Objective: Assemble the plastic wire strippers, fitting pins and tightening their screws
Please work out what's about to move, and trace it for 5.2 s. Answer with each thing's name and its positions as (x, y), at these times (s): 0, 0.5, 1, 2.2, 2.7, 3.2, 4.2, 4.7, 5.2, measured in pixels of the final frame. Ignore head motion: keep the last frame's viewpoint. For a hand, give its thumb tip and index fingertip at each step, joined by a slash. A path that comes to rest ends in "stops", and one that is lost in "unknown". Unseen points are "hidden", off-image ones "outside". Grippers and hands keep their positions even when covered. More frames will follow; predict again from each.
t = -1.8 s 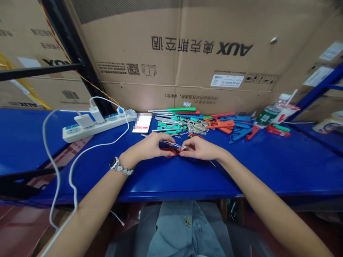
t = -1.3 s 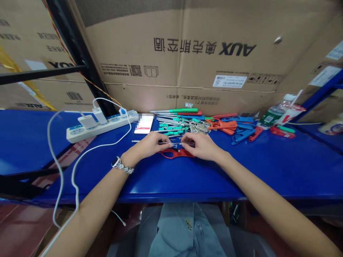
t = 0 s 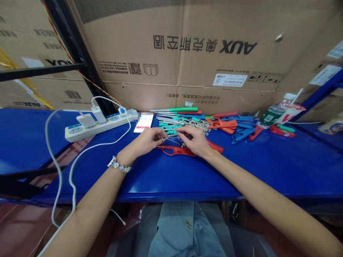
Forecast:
small clear plastic insert with thin wires: (180, 141) (177, 141) (175, 142) (183, 149) (182, 137) (185, 137) (183, 136) (183, 140) (185, 136)
left hand: (166, 140)/(167, 139) (168, 140)/(170, 135) (171, 141)/(173, 138) (168, 133)/(167, 135) (170, 140)/(168, 140) (170, 137)/(169, 138) (174, 141)/(172, 143) stops
right hand: (179, 134)/(173, 132) (180, 138)/(172, 139) (176, 139)/(172, 141) (185, 146)/(180, 141) (186, 137)/(183, 134) (189, 140)/(184, 136) (181, 132)/(184, 137) (182, 131)/(184, 138) (183, 137)/(182, 138)

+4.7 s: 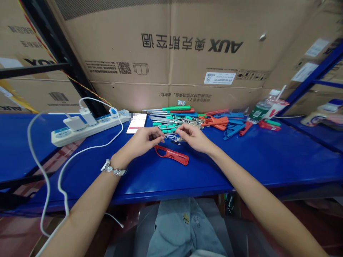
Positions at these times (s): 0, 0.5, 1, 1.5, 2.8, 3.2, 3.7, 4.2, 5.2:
small clear plastic insert with thin wires: (176, 138) (178, 135) (176, 135) (174, 137) (165, 143) (167, 144) (174, 141) (177, 146) (174, 146)
left hand: (166, 139)/(164, 141) (165, 138)/(164, 141) (167, 140)/(166, 142) (168, 140)/(166, 143) (166, 134)/(165, 136) (166, 131)/(166, 132) (166, 128)/(165, 129) (166, 141)/(166, 144) (163, 141)/(162, 143)
right hand: (175, 130)/(177, 136) (176, 136)/(175, 137) (172, 135)/(175, 134) (171, 130)/(173, 132) (175, 136)/(172, 134) (175, 131)/(178, 121) (172, 137)/(172, 136) (183, 147)/(173, 143) (175, 148)/(175, 147)

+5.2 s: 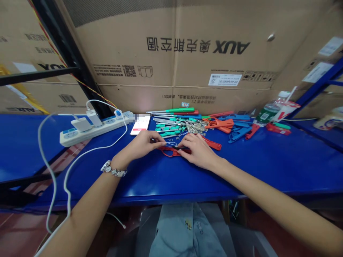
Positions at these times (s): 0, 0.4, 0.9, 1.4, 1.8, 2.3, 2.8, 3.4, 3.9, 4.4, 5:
red plastic handle shell half: (174, 153) (173, 152) (176, 152) (178, 153) (173, 151) (168, 153) (168, 151) (168, 152) stops
small clear plastic insert with thin wires: (177, 148) (176, 148) (178, 146) (179, 146) (179, 146) (171, 148) stops
left hand: (166, 143)/(166, 146) (171, 152)/(172, 146) (175, 153)/(177, 154) (175, 156)/(177, 156) (165, 150)/(168, 145) (164, 149)/(167, 151) (164, 151)/(167, 149) (166, 149)/(169, 149) stops
right hand: (178, 150)/(179, 150) (178, 153)/(176, 152) (181, 154)/(175, 153) (183, 159)/(175, 151) (182, 157)/(177, 152) (172, 148)/(174, 149) (173, 149)/(175, 151) (173, 150)/(174, 153) (175, 148)/(176, 151) stops

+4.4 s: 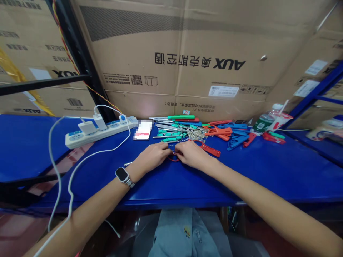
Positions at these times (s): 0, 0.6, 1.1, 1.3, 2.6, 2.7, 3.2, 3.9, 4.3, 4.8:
red plastic handle shell half: (175, 158) (173, 158) (175, 157) (175, 157) (179, 157) (179, 157) (181, 156) (187, 157) stops
small clear plastic insert with thin wires: (175, 153) (174, 154) (175, 153) (175, 153) (180, 152) (181, 153) (182, 154) (184, 155) stops
left hand: (169, 153)/(169, 156) (169, 154)/(169, 156) (167, 158)/(172, 155) (167, 156)/(171, 155) (162, 158)/(167, 159) (162, 158)/(167, 159) (163, 158)/(168, 158) (183, 159)/(183, 155) stops
right hand: (178, 153)/(178, 157) (178, 153)/(177, 156) (178, 155)/(178, 158) (179, 159)/(175, 156) (183, 150)/(179, 150) (183, 150)/(178, 148) (191, 156)/(181, 153) (190, 158)/(185, 157) stops

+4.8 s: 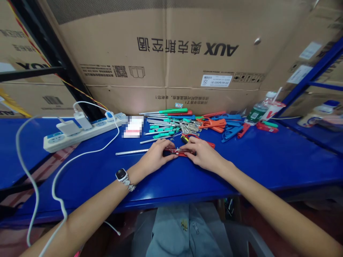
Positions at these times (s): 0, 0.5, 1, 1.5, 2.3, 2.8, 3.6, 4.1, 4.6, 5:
red plastic handle shell half: (180, 153) (177, 153) (177, 151) (176, 151) (180, 151) (180, 151) (160, 152) (151, 152) stops
long silver metal tube: (134, 152) (134, 152) (134, 152) (134, 152) (134, 152) (134, 152) (144, 142) (139, 151) stops
left hand: (178, 156)/(176, 150) (176, 154)/(176, 150) (173, 152)/(176, 147) (172, 152)/(176, 145) (173, 157)/(178, 151) (172, 153)/(178, 149) (152, 148)/(155, 141) (147, 151)/(150, 150) (146, 152)/(148, 151) (143, 152)/(148, 150)
right hand: (185, 152)/(178, 150) (182, 154)/(177, 152) (180, 159)/(175, 146) (176, 164)/(176, 147) (176, 164)/(176, 148) (189, 154)/(180, 142) (165, 144)/(163, 142) (154, 146)/(155, 149) (154, 148)/(155, 151) (155, 150)/(155, 152)

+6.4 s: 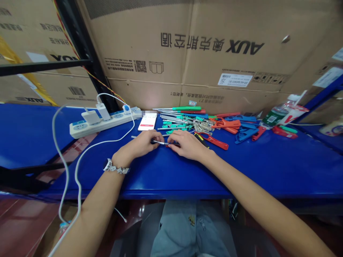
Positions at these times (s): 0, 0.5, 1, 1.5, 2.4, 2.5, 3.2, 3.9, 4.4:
red plastic handle shell half: (170, 146) (172, 146) (172, 146) (173, 147) (174, 149) (174, 149) (175, 147) (181, 147) (189, 148)
long silver metal tube: (153, 141) (154, 141) (155, 142) (156, 142) (158, 143) (158, 143) (159, 145) (161, 143) (161, 142)
left hand: (158, 143)/(163, 144) (159, 144)/(164, 144) (162, 144)/(166, 144) (163, 144)/(167, 144) (164, 146)/(168, 147) (163, 145)/(168, 146) (168, 149)/(171, 146) (174, 145)/(172, 148) (173, 147)/(173, 142)
right hand: (170, 145)/(169, 145) (169, 145)/(169, 147) (170, 145)/(171, 147) (170, 145)/(170, 148) (172, 146)/(171, 147) (172, 146)/(171, 148) (173, 147)/(172, 148) (182, 138)/(177, 139) (199, 132)/(194, 134)

